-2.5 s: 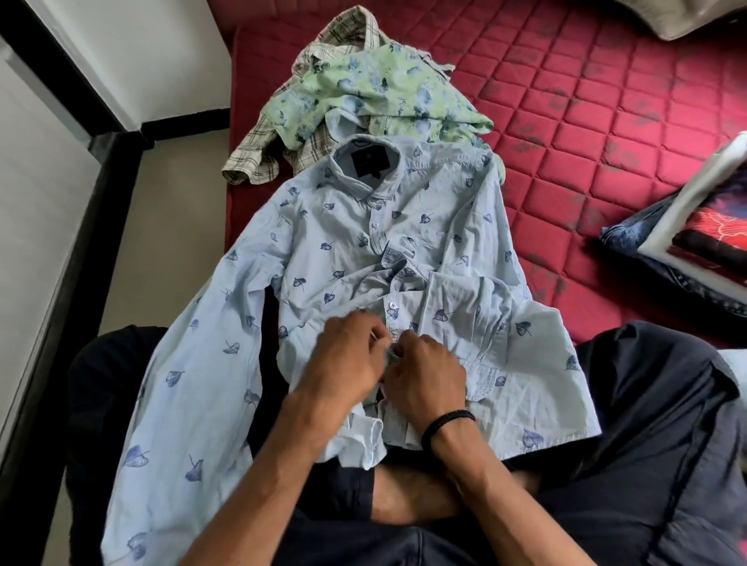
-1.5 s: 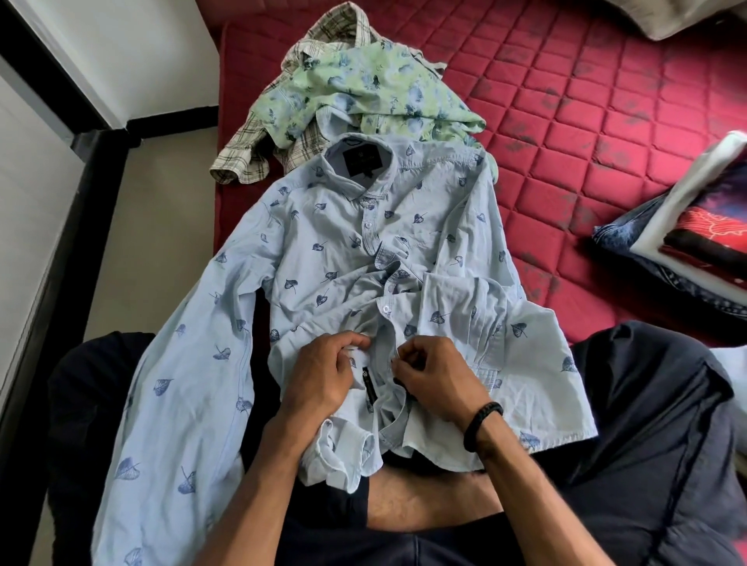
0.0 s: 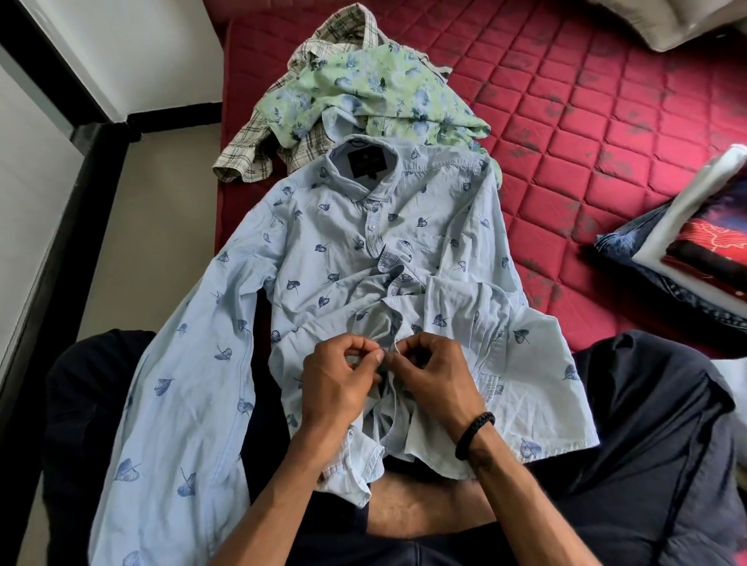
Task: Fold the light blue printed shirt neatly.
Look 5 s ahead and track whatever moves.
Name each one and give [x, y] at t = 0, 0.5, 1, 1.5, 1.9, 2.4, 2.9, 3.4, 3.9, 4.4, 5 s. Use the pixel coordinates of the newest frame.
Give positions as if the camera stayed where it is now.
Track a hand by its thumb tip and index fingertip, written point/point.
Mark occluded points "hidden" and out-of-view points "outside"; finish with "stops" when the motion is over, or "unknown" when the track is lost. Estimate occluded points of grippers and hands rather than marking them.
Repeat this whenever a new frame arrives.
light blue printed shirt: [388, 294] [387, 294] [387, 296] [387, 295] [387, 294] [386, 295] [387, 295] [389, 290] [374, 255] outside hidden
left hand: [379, 352]/[378, 350] [366, 341]/[366, 342] [380, 355]/[379, 349] [384, 353]/[381, 346] [382, 353]/[382, 348] [383, 348]/[376, 344] [384, 363]/[375, 339] [316, 199]/[298, 181] [271, 120]/[257, 146] unknown
right hand: [387, 354]/[395, 361] [397, 345]/[400, 353] [387, 351]/[389, 356] [388, 351]/[388, 361] [389, 357]/[389, 360] [383, 360]/[387, 360] [394, 349]/[393, 352] [444, 178]/[446, 172] [471, 111]/[469, 115] outside unknown

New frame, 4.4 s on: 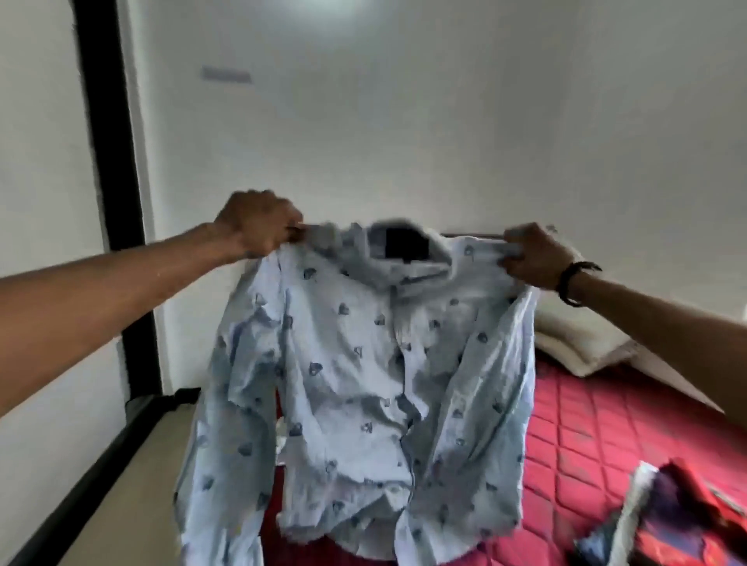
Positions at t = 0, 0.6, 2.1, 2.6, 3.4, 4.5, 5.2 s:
light blue printed shirt: [391, 379] [458, 234] [435, 490] [359, 528] [373, 536] outside [395, 503]
left hand: [303, 232]/[288, 236] [313, 9]/outside [324, 395]/[329, 392] [265, 435]/[268, 430] outside outside [243, 521]/[243, 521]
right hand: [502, 258]/[499, 248] [635, 30]/[643, 18] outside/[377, 564] outside outside outside [541, 492]/[548, 494]

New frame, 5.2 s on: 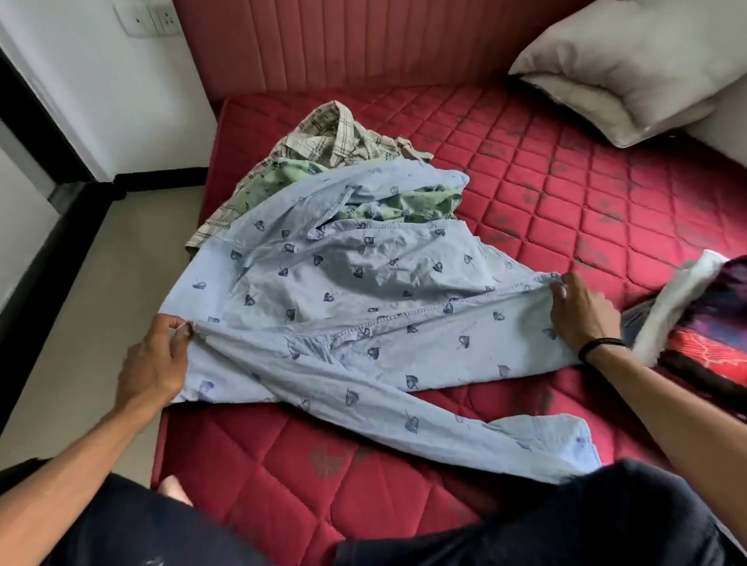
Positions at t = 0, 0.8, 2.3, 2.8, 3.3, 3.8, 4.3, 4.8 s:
light blue printed shirt: [373, 303] [359, 322] [365, 305] [364, 343] [362, 348] [352, 393] [365, 390] [364, 396]
left hand: [181, 329]/[182, 329] [197, 334]/[204, 326] [189, 386]/[229, 335] [231, 335]/[218, 298] [211, 246]/[203, 241] [150, 403]/[143, 391] [186, 423]/[158, 424] [183, 426]/[158, 414]
right hand: [557, 287]/[565, 288] [564, 471]/[551, 471] [539, 347]/[506, 320] [519, 322]/[514, 299] [497, 258]/[499, 256] [599, 412]/[593, 411] [451, 304]/[463, 290] [409, 188]/[423, 205]

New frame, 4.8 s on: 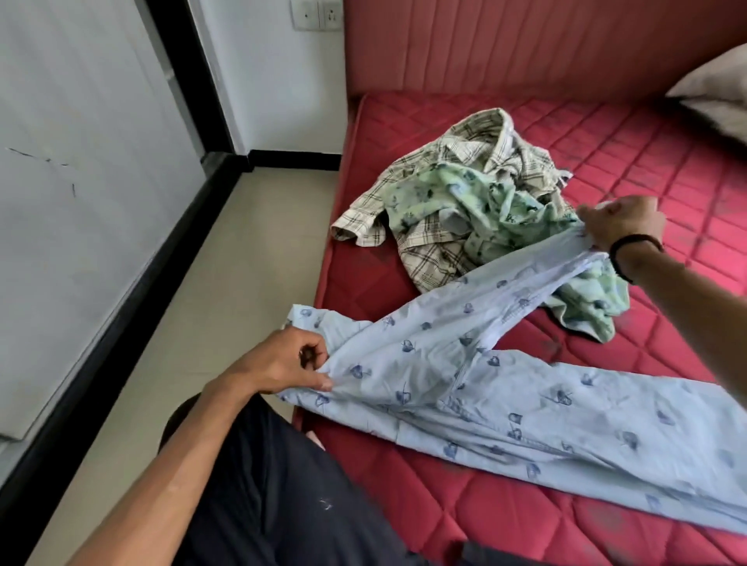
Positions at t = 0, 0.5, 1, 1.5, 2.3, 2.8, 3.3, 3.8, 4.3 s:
light blue printed shirt: [502, 408] [514, 417] [478, 401] [497, 412] [431, 392] [437, 397] [445, 394] [434, 390] [430, 392]
left hand: [332, 389]/[314, 373] [345, 420]/[322, 402] [599, 428]/[578, 371] [656, 390]/[622, 385] [500, 358]/[501, 371] [488, 383]/[484, 374] [544, 453]/[511, 458] [479, 456]/[467, 462] [537, 413]/[517, 367]
right hand: [581, 207]/[590, 227] outside [718, 455]/outside [729, 433]/outside [550, 418]/[551, 373] [550, 410]/[546, 406] [520, 398]/[537, 364] [516, 403]/[534, 366] [579, 407]/[596, 430]

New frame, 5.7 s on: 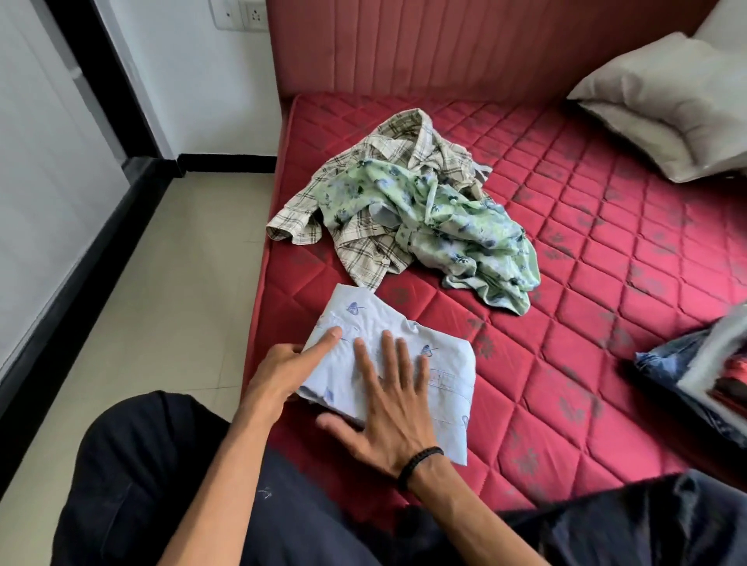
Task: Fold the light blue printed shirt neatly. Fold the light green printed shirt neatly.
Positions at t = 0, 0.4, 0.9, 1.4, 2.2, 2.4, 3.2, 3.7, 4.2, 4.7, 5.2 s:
light blue printed shirt: [391, 371] [530, 311] outside outside outside [692, 276] [659, 282] stops
light green printed shirt: [434, 224] [434, 224] [434, 224] [434, 224] [434, 224] [434, 224] [434, 224] [413, 192] [424, 307] [433, 314] [446, 283]
left hand: [341, 331]/[331, 362] [453, 240]/[460, 264] outside outside [710, 222]/[699, 216] [654, 260]/[633, 258] [472, 255]/[472, 213] [362, 243]/[348, 239] [399, 316]/[391, 302] [424, 291]/[401, 279] [429, 151]/[431, 157]
right hand: [324, 413]/[363, 341] [517, 318]/[534, 299] outside outside outside [726, 275]/[742, 277] [560, 300]/[577, 286] [440, 242]/[442, 256] [442, 297]/[452, 298] [448, 361]/[477, 374] [470, 193]/[449, 140]

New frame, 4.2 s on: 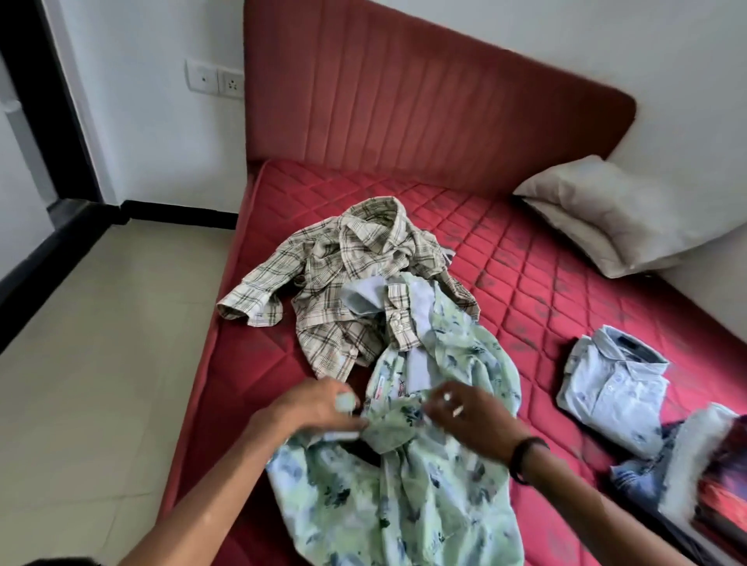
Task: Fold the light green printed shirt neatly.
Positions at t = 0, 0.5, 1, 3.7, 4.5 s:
light green printed shirt: [414, 449] [417, 453] [413, 443] [516, 259] [402, 481]
left hand: [369, 426]/[358, 403] [398, 395]/[370, 375] [423, 264]/[424, 269] outside [410, 420]/[398, 418]
right hand: [420, 409]/[430, 407] [423, 483]/[459, 505] [459, 305]/[439, 248] outside [446, 452]/[453, 462]

